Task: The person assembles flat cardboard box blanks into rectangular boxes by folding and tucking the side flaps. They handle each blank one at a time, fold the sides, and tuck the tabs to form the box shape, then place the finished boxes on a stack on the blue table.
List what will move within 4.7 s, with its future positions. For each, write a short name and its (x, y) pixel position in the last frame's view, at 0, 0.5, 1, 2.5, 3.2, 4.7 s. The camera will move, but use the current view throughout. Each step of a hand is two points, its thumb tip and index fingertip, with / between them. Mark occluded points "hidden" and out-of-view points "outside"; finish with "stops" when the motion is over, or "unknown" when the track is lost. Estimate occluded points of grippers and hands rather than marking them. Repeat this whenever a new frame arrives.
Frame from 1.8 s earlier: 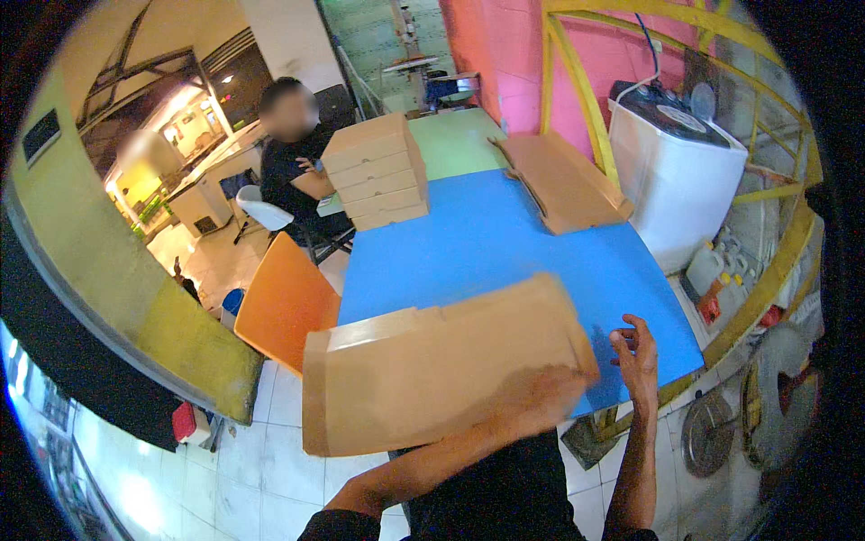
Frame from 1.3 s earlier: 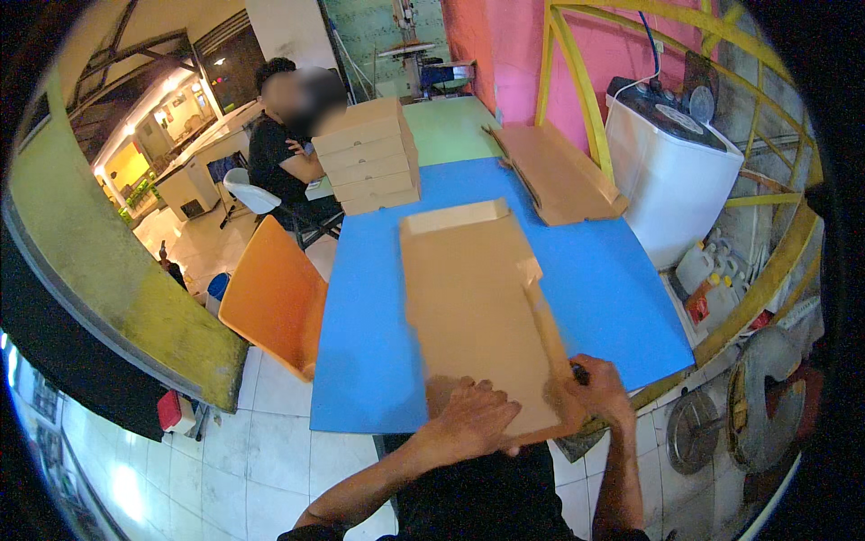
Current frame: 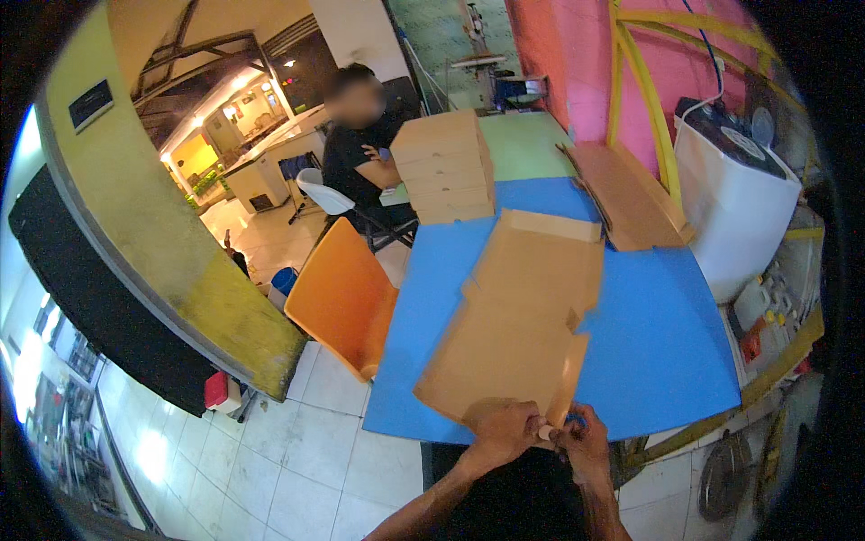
brown cardboard pizza box: (524, 318) (524, 323) (521, 320) (490, 351) (468, 365) (501, 363)
left hand: (539, 419)/(532, 420) (531, 422)/(525, 424) (527, 424)/(528, 420) (437, 450)/(434, 411) (569, 401)/(568, 391) (608, 379)/(598, 386)
right hand: (550, 433)/(562, 409) (542, 426)/(557, 404) (541, 425)/(555, 399) (626, 402)/(617, 376) (606, 404)/(603, 372) (612, 396)/(620, 393)

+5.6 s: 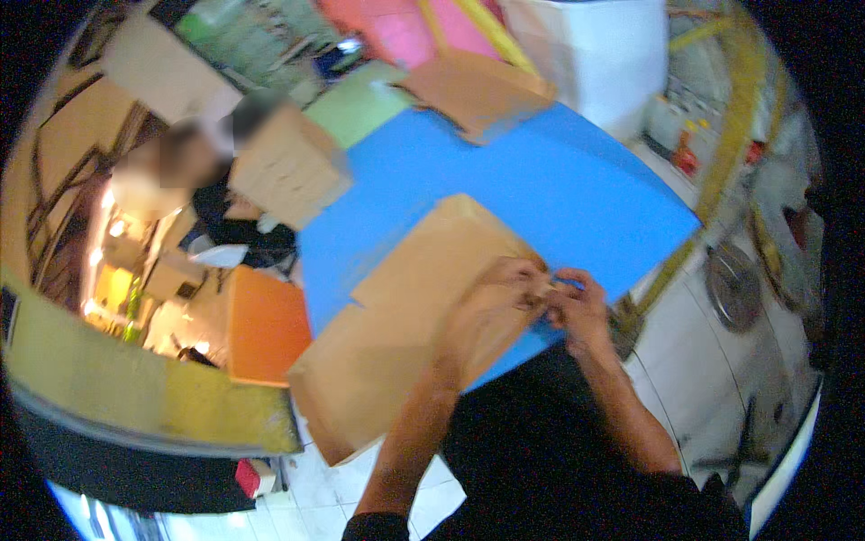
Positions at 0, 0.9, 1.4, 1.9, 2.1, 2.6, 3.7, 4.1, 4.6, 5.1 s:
brown cardboard pizza box: (406, 322) (398, 333) (432, 351) (427, 260) (426, 252) (424, 256) (418, 255) (413, 257) (412, 256) (465, 319)
left hand: (543, 280)/(542, 288) (544, 294)/(542, 296) (581, 377)/(586, 367) (510, 398)/(507, 369) (529, 370)/(513, 348) (518, 357)/(509, 358) (488, 338)/(480, 347) (494, 340)/(488, 339) (500, 343)/(491, 335) (416, 339)/(392, 327)
right hand: (547, 289)/(556, 275) (542, 291)/(545, 265) (582, 249)/(592, 215) (549, 329)/(555, 309) (519, 323)/(537, 319) (515, 313)/(519, 315) (498, 339)/(499, 311) (497, 335)/(499, 309) (489, 337)/(493, 304) (533, 293)/(538, 260)

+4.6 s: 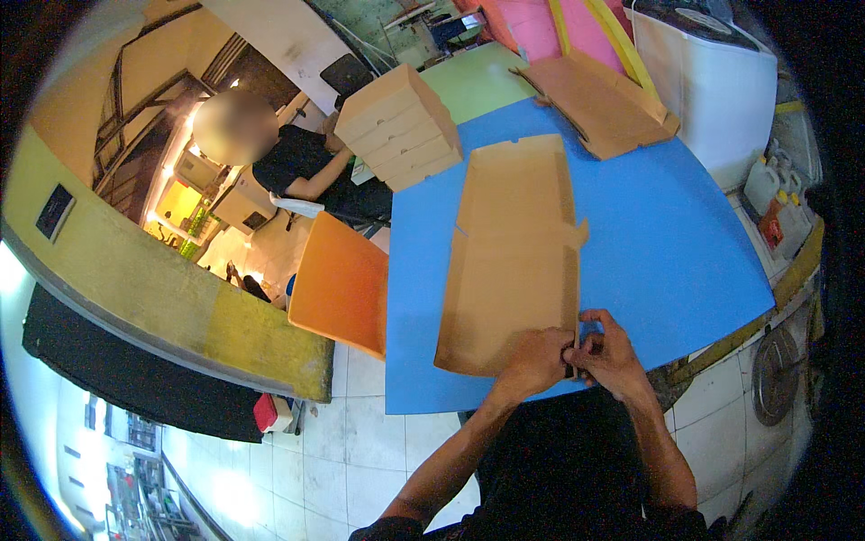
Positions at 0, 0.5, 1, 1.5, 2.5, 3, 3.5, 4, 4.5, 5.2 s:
brown cardboard pizza box: (514, 250) (549, 328) (533, 329) (534, 323) (547, 316) (556, 310) (513, 230) stops
left hand: (573, 361)/(566, 350) (496, 333)/(474, 315) (464, 331)/(465, 337) (479, 313)/(464, 316) (490, 338)/(479, 323) (495, 343)/(489, 322) (561, 223)/(555, 221) (581, 240)/(573, 245) (568, 248)/(562, 249) (568, 245)/(564, 245)
right hand: (567, 352)/(578, 321) (620, 322)/(632, 291) (592, 303)/(599, 298) (575, 297)/(582, 288) (605, 293)/(602, 280) (596, 289)/(594, 273) (559, 242)/(561, 231) (581, 253)/(573, 235) (584, 242)/(579, 230) (588, 237)/(583, 230)

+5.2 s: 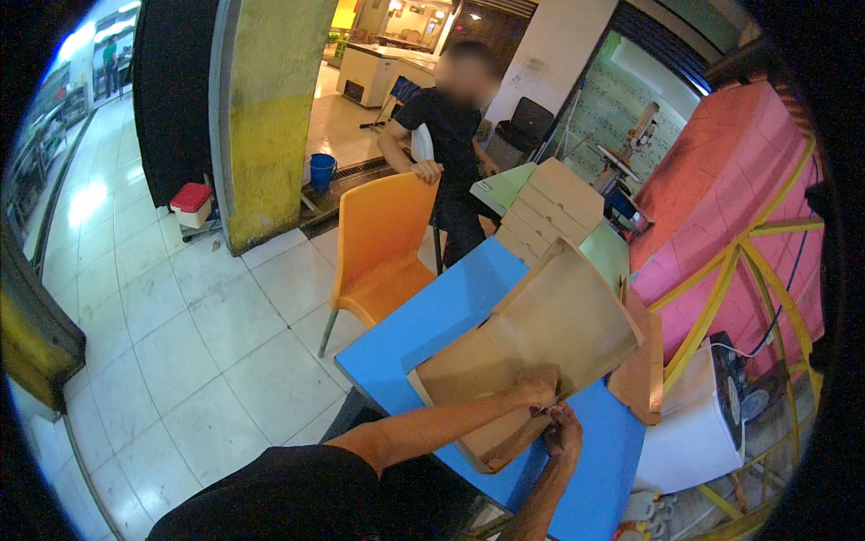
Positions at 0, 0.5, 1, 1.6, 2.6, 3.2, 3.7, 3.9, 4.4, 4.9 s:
brown cardboard pizza box: (524, 354) (525, 354) (523, 357) (509, 357) (550, 395) (562, 389) (568, 383) (571, 386) (567, 387) (566, 379)
left hand: (545, 402)/(542, 398) (549, 407)/(546, 404) (550, 408)/(545, 405) (535, 400)/(536, 399) (511, 369)/(503, 357) (511, 380)/(511, 365) (513, 389)/(523, 366) (510, 374)/(511, 350) stops
right hand: (556, 411)/(557, 404) (557, 412)/(557, 402) (556, 410)/(556, 399) (545, 406)/(549, 398) (580, 437)/(581, 433) (582, 404)/(587, 404) (520, 376)/(521, 374) (520, 379)/(523, 373) (517, 374)/(516, 372) (521, 370)/(522, 372)

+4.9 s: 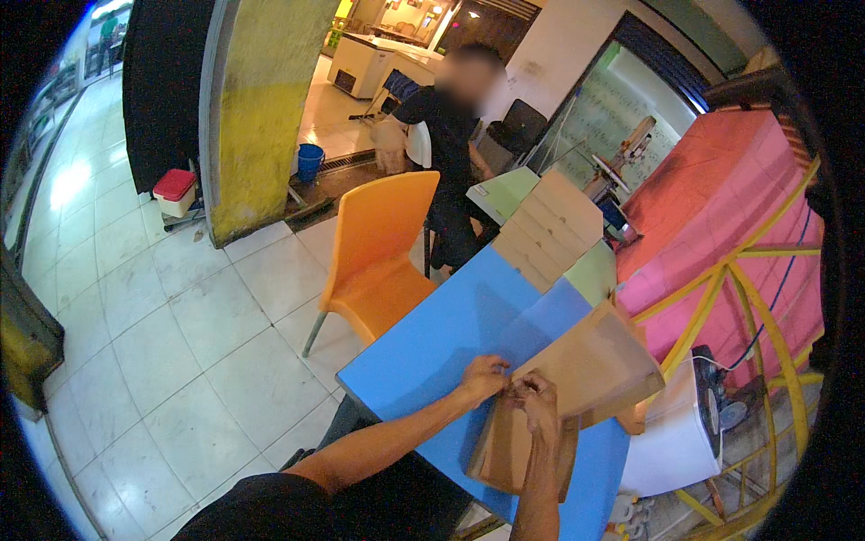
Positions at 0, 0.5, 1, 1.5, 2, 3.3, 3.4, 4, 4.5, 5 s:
brown cardboard pizza box: (561, 392) (559, 388) (561, 390) (559, 388) (557, 388) (553, 386) (555, 395) (562, 409) (514, 405) (500, 391)
left hand: (510, 382)/(508, 368) (507, 377)/(505, 367) (505, 379)/(504, 366) (506, 378)/(507, 367) (501, 373)/(501, 364) (517, 364)/(500, 366) (525, 370)/(501, 360) (523, 381)/(531, 362) (465, 356)/(493, 328) (442, 417)/(448, 370)
right hand: (518, 383)/(519, 385) (514, 384)/(515, 382) (515, 387)/(512, 379) (512, 385)/(511, 382) (514, 384)/(513, 381) (498, 380)/(495, 378) (501, 383)/(498, 381) (586, 430)/(596, 423) (565, 443)/(577, 423) (510, 457)/(539, 433)

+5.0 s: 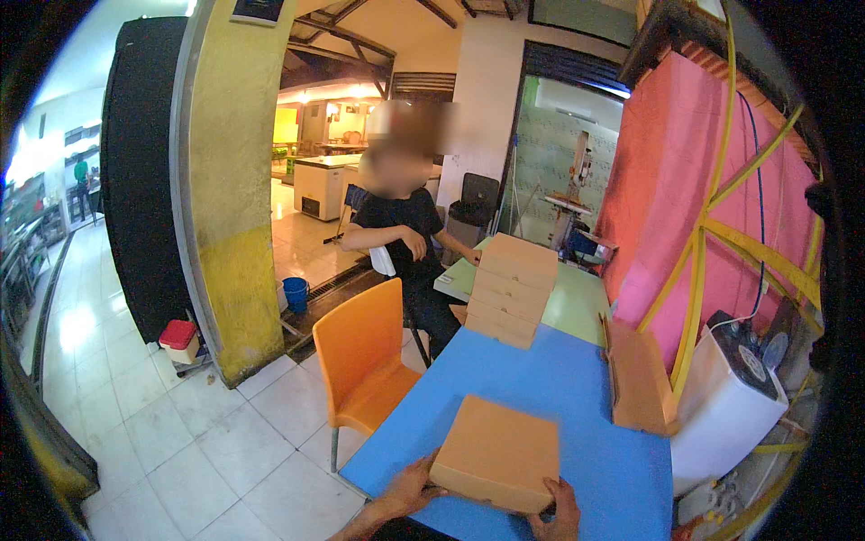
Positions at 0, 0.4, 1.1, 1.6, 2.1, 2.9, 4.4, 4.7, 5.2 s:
brown cardboard pizza box: (500, 453) (500, 449) (461, 437) (467, 439) (514, 420) (530, 247) (522, 246) stops
left hand: (450, 491)/(443, 450) (440, 476)/(436, 449) (466, 483)/(479, 474) (465, 486)/(482, 479) (460, 435)/(455, 416) (479, 393)/(475, 394) stops
right hand: (528, 508)/(549, 479) (521, 512)/(547, 482) (491, 508)/(518, 477) (501, 502)/(518, 474) (546, 488)/(550, 456) (565, 277)/(570, 250) (619, 395)/(621, 396) (624, 396)/(620, 398) (638, 385)/(635, 385)

